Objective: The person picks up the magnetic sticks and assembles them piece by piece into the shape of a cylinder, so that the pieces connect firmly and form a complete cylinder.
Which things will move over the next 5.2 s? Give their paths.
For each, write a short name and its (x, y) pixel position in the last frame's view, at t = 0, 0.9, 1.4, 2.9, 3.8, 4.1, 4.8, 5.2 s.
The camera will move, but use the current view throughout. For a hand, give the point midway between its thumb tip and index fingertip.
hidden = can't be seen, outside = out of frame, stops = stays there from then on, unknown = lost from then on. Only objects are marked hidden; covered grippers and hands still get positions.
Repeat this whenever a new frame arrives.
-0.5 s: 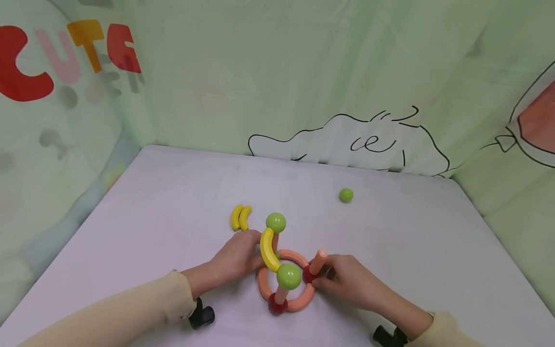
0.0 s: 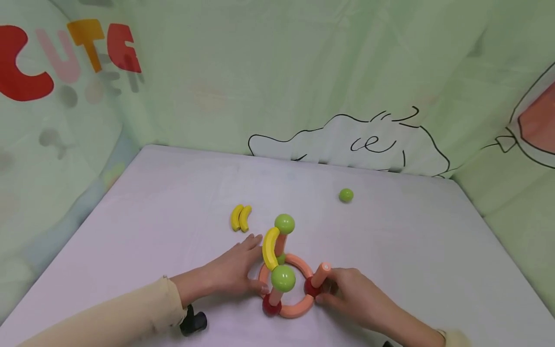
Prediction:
green magnetic ball: (346, 195) (346, 195) (346, 195) (349, 212) (330, 262) (328, 268) stops
right hand: (327, 295) (327, 283) (329, 272) (360, 214) (340, 266) (338, 270) (337, 274) (339, 276)

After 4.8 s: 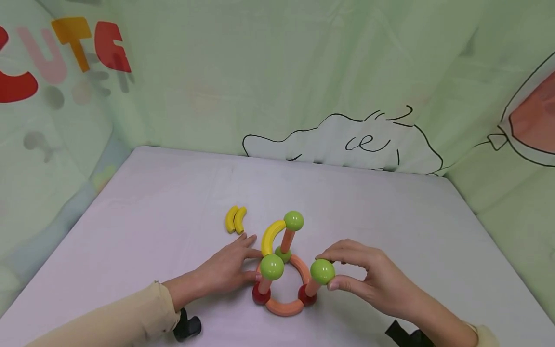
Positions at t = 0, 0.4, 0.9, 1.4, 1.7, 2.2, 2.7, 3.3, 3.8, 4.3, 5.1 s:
green magnetic ball: (323, 272) (323, 272) (322, 273) (323, 272) (323, 272) (323, 272) (322, 258) (327, 276) (328, 275) (324, 264) (322, 266)
right hand: (333, 275) (335, 277) (333, 277) (334, 276) (333, 278) (319, 301) (321, 293) (322, 299) (320, 298) (319, 290) (321, 283)

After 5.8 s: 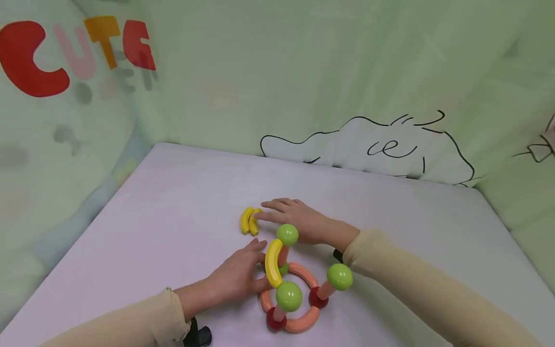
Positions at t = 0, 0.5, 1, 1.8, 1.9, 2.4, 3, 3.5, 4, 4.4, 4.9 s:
yellow curved magnetic stick: (253, 222) (262, 223) (300, 237) (378, 263) (386, 278) (345, 325) (326, 309) (325, 311) (319, 309) stops
right hand: (282, 226) (283, 227) (314, 237) (386, 268) (393, 279) (351, 320) (334, 303) (332, 305) (324, 306) stops

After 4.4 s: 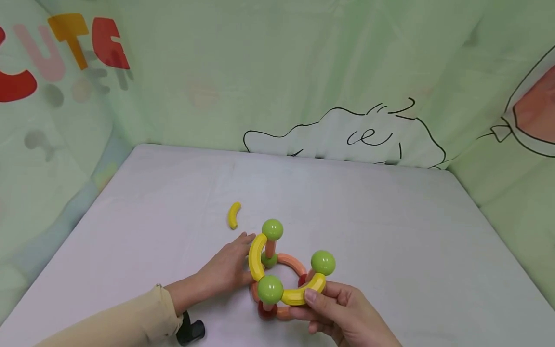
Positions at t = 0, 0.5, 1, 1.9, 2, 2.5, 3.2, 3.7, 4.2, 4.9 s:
magnetic stick frame with orange ring base: (280, 279) (281, 279) (281, 278) (284, 272) (284, 272) (283, 271) (282, 268) (281, 269) (276, 264) (271, 269)
green magnetic ball: (323, 263) (323, 263) (323, 263) (323, 269) (322, 269) (322, 269) (313, 282) (311, 284) (286, 281) (271, 290)
yellow curved magnetic stick: (306, 293) (307, 293) (308, 293) (295, 291) (294, 291) (294, 290) (277, 282) (274, 281) (254, 267) (244, 267)
left hand: (278, 262) (278, 263) (279, 263) (277, 255) (270, 258) (270, 292) (268, 280) (278, 275) (268, 262) (263, 265)
right hand: (310, 290) (313, 288) (333, 298) (318, 289) (318, 290) (318, 293) (316, 307) (323, 269) (313, 277) (306, 272)

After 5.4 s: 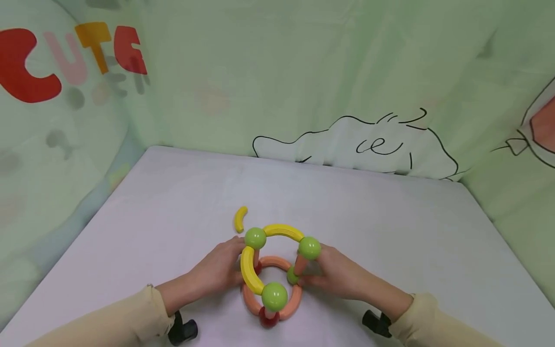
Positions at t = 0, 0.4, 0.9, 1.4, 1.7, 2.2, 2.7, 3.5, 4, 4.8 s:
yellow curved magnetic stick: (239, 219) (239, 219) (239, 219) (239, 219) (238, 222) (287, 221) (326, 243) (332, 283) (320, 298) (316, 300)
right hand: (309, 281) (309, 281) (310, 278) (276, 226) (261, 219) (299, 228) (336, 249) (343, 287) (330, 296) (326, 300)

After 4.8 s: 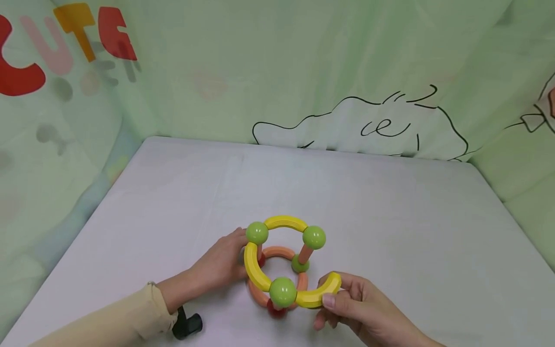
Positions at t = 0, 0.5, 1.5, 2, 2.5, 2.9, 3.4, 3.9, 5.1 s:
magnetic stick frame with orange ring base: (279, 267) (279, 267) (280, 267) (280, 273) (292, 281) (296, 288) stops
green magnetic ball: (283, 292) (283, 292) (287, 294) (306, 295) (330, 288) (337, 287) (337, 287) (339, 281) (338, 279)
yellow curved magnetic stick: (253, 270) (253, 270) (253, 274) (267, 293) (298, 308) (313, 317) (314, 317) (325, 318) (327, 318)
yellow curved magnetic stick: (322, 294) (320, 299) (326, 294) (336, 274) (340, 255) (338, 251) (330, 248) (319, 247) (314, 248)
left hand: (273, 260) (270, 261) (284, 254) (273, 262) (278, 283) (282, 281) (284, 276) (284, 283) (281, 283)
right hand: (332, 293) (330, 298) (335, 293) (346, 274) (348, 252) (346, 250) (336, 246) (328, 245) (322, 248)

